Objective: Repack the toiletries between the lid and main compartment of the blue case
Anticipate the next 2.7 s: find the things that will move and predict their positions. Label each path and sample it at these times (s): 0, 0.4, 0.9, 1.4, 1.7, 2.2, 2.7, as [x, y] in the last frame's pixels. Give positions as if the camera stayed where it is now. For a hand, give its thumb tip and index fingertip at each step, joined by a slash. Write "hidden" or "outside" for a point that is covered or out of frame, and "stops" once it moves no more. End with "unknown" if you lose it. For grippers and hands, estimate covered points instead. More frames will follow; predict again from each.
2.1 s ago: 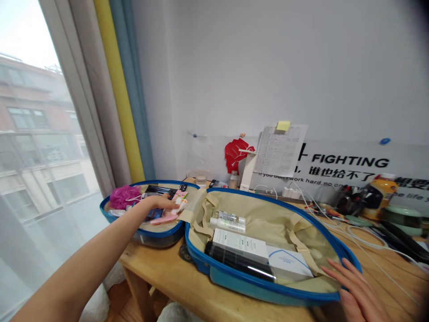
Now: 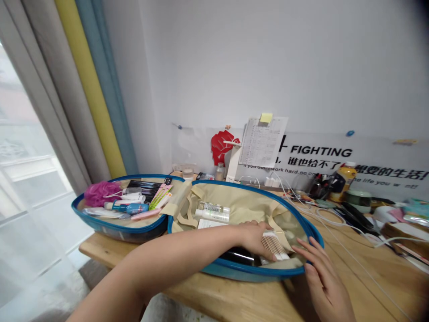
small white and orange box: hidden hidden hidden hidden [154, 199] [207, 185] [214, 200]
left hand: [278, 264]/[270, 226] [260, 215]/[257, 200] [167, 194]/[164, 191] [163, 205]/[159, 203] [163, 202]/[159, 199] [202, 189]/[199, 184] [213, 200]/[211, 194]

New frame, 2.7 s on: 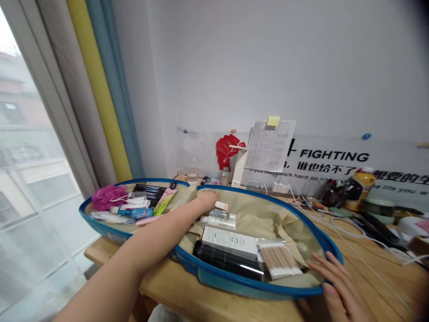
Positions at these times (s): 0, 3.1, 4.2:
small blue bottle: [136, 213] [142, 200] [263, 231]
left hand: [218, 206]/[216, 199] [154, 212]/[146, 202] [260, 232]/[258, 228]

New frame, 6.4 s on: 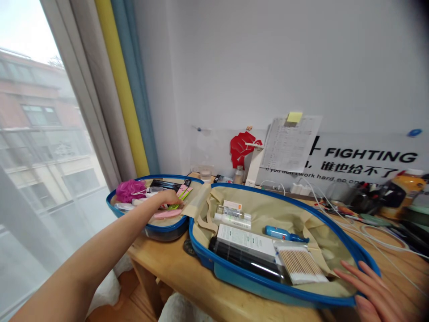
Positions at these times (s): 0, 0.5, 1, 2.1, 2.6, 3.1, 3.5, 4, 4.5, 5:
pink and green eyebrow razor pack: [181, 194] [181, 193] [242, 220] [244, 237] stops
pink and green eyebrow razor pack: hidden hidden [179, 195] [179, 195] [179, 194] [180, 193] [187, 180] [248, 234] [246, 235] [243, 232]
left hand: [182, 202]/[178, 200] [184, 197]/[180, 195] [233, 219]/[233, 215] [237, 215]/[238, 214] [181, 199]/[177, 197] [181, 201]/[177, 198] [189, 187]/[187, 184] [236, 232]/[236, 229] [236, 236]/[236, 231] [219, 194]/[221, 194]

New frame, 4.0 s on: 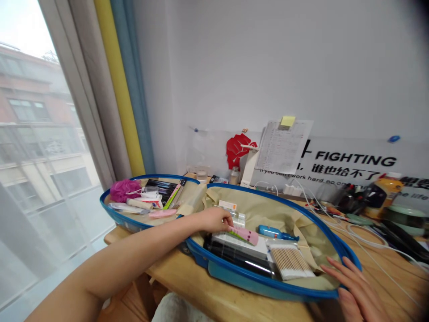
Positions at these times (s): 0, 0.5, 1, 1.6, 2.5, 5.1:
pink and green eyebrow razor pack: [173, 196] [173, 196] [173, 196] [174, 194] [199, 181] [235, 243]
left hand: [230, 231]/[231, 228] [230, 235]/[230, 230] [215, 194]/[217, 193] [173, 197]/[169, 193] [195, 186]/[192, 187] [154, 200]/[152, 199]

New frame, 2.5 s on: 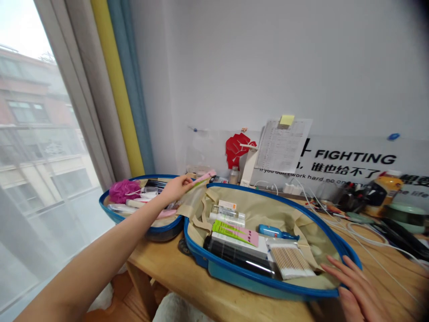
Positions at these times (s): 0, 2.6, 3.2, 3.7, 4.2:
pink and green eyebrow razor pack: [199, 181] [241, 243] stops
toothpaste tube: hidden [154, 195] [213, 170] [270, 215] [272, 222]
left hand: [194, 186]/[192, 187] [154, 200]/[152, 199] [210, 167]/[210, 164] [275, 213]/[277, 211] [279, 222]/[276, 216]

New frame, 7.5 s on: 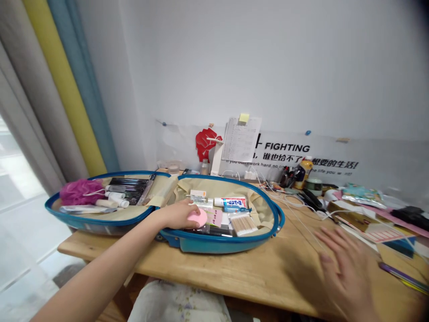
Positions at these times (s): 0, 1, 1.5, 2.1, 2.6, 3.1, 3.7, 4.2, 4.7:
cream cosmetic tube: [106, 203] [107, 204] [107, 204] [102, 186] [195, 194] [192, 201] stops
left hand: [198, 226]/[199, 214] [123, 181]/[130, 181] [110, 205]/[110, 201] [108, 191]/[108, 190] [190, 195]/[192, 193] [194, 206]/[194, 201] [194, 204]/[194, 201] [195, 203]/[194, 200] [195, 200]/[195, 197]
right hand: [310, 244]/[301, 230] [264, 232]/[254, 226] unknown

